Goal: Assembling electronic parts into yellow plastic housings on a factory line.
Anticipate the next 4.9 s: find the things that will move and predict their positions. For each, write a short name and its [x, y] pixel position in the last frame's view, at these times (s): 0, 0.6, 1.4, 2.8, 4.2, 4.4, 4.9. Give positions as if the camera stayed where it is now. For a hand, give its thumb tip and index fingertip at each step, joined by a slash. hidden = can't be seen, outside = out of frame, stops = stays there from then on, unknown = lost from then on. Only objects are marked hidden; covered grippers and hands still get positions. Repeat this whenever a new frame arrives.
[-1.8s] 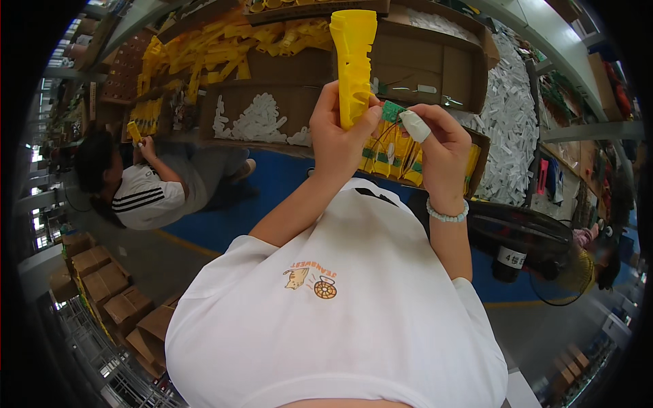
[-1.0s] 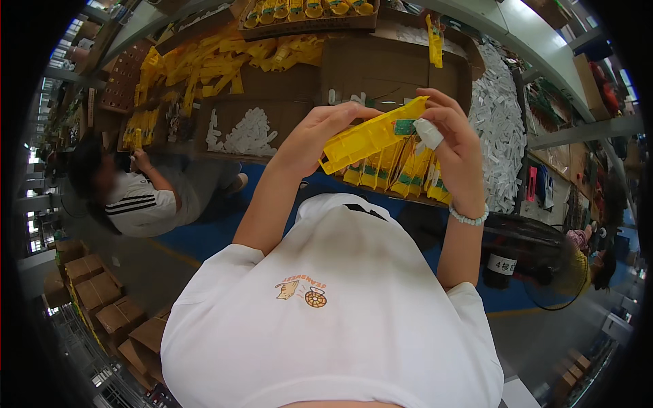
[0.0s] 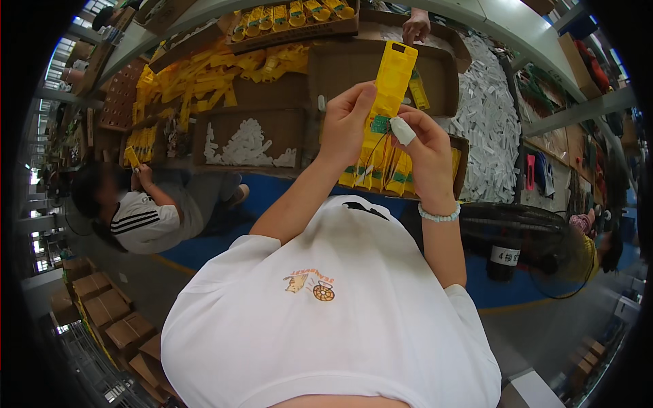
yellow plastic housing: [389, 94] [394, 89] [377, 69] [314, 128] [302, 143] [274, 128] [239, 145]
green circuit board with wires: [381, 125] [385, 121] [372, 95] [296, 157] [291, 173] [268, 158] [223, 167]
left hand: [367, 86]/[385, 89] [375, 115]/[380, 85] [354, 85]/[370, 59] [288, 125]/[321, 112] [280, 147]/[292, 135] [257, 137]/[264, 126] [220, 141]/[233, 134]
right hand: [395, 127]/[393, 121] [398, 124]/[399, 116] [390, 137]/[388, 109] [351, 91]/[348, 64] [318, 136]/[312, 117] [292, 130]/[280, 114] [261, 119]/[257, 104]

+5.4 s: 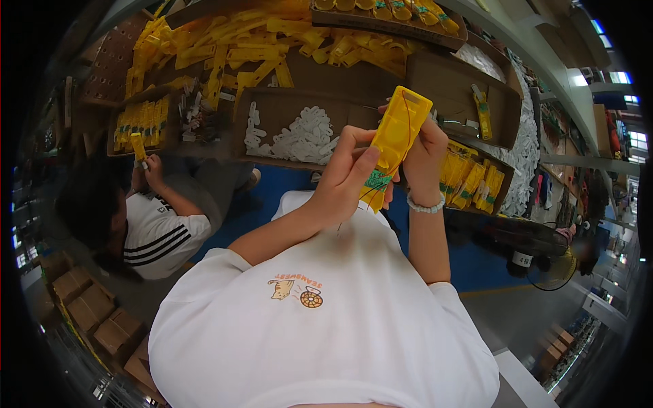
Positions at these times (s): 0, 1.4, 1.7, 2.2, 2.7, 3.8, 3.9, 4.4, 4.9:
yellow plastic housing: [392, 146] [279, 128] [320, 97] [430, 116] [522, 165] [548, 205] [550, 204] [534, 199] [506, 184]
green circuit board with wires: [379, 180] [288, 143] [330, 116] [416, 124] hidden hidden hidden [498, 187] [482, 192]
small white plastic cover: hidden [340, 119] [378, 119] [428, 138] [480, 164] [513, 192] [510, 196] [491, 182] [477, 188]
left hand: [375, 151]/[381, 146] [267, 126]/[283, 120] [311, 92]/[325, 90] [417, 94]/[414, 84] [495, 144]/[486, 124] [519, 173]/[515, 161] [519, 176]/[516, 164] [495, 162]/[510, 167] [479, 175]/[481, 166]
right hand: [402, 121]/[399, 106] [350, 124]/[343, 113] [388, 122]/[388, 105] [445, 146]/[442, 129] [497, 171]/[498, 156] [521, 193]/[518, 183] [519, 194]/[517, 184] [523, 199]/[526, 189] [481, 203]/[484, 186]

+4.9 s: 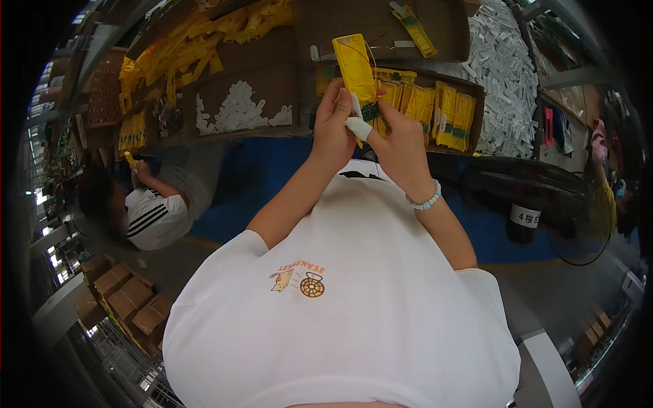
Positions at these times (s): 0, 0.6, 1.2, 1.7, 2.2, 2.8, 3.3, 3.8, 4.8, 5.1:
yellow plastic housing: [358, 82] [436, 113] [437, 109] hidden hidden hidden hidden hidden hidden hidden
yellow housing with circuit board: [416, 32] [416, 32] [395, 26] [384, 45] [366, 25] [381, 40] [395, 73] [415, 108] [406, 109] [378, 114]
left hand: [346, 88]/[361, 78] [315, 148]/[319, 144] [295, 119]/[300, 111] [370, 37]/[403, 48] [354, 22]/[382, 16] [382, 59]/[385, 43] [392, 94]/[397, 78] [385, 102]/[430, 108] [392, 104]/[414, 112] [366, 117]/[379, 124]
right hand: [358, 123]/[378, 103] [433, 80]/[448, 67] [424, 33]/[409, 12] [428, 45]/[403, 8] [392, 111]/[391, 93] [451, 63]/[451, 43] [445, 51]/[436, 31] [433, 69]/[427, 32] [410, 79]/[403, 64] [397, 110]/[386, 93]

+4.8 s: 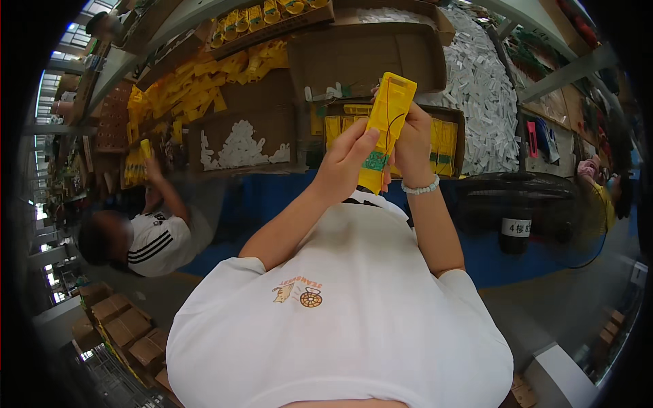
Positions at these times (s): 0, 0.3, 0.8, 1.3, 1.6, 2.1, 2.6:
yellow housing with circuit board: [384, 133] [361, 142] [354, 165] [340, 143] [374, 127] [426, 117] [419, 114]
left hand: [369, 128]/[390, 134] [351, 145]/[363, 151] [341, 166]/[355, 171] [332, 139]/[347, 142] [367, 128]/[378, 124] [351, 154]/[355, 150] [309, 166]/[312, 163]
right hand: [386, 107]/[379, 95] [378, 137]/[368, 123] [372, 163]/[364, 149] [416, 160]/[421, 156] [403, 160]/[405, 147] [452, 130]/[448, 119] [443, 120]/[442, 112]

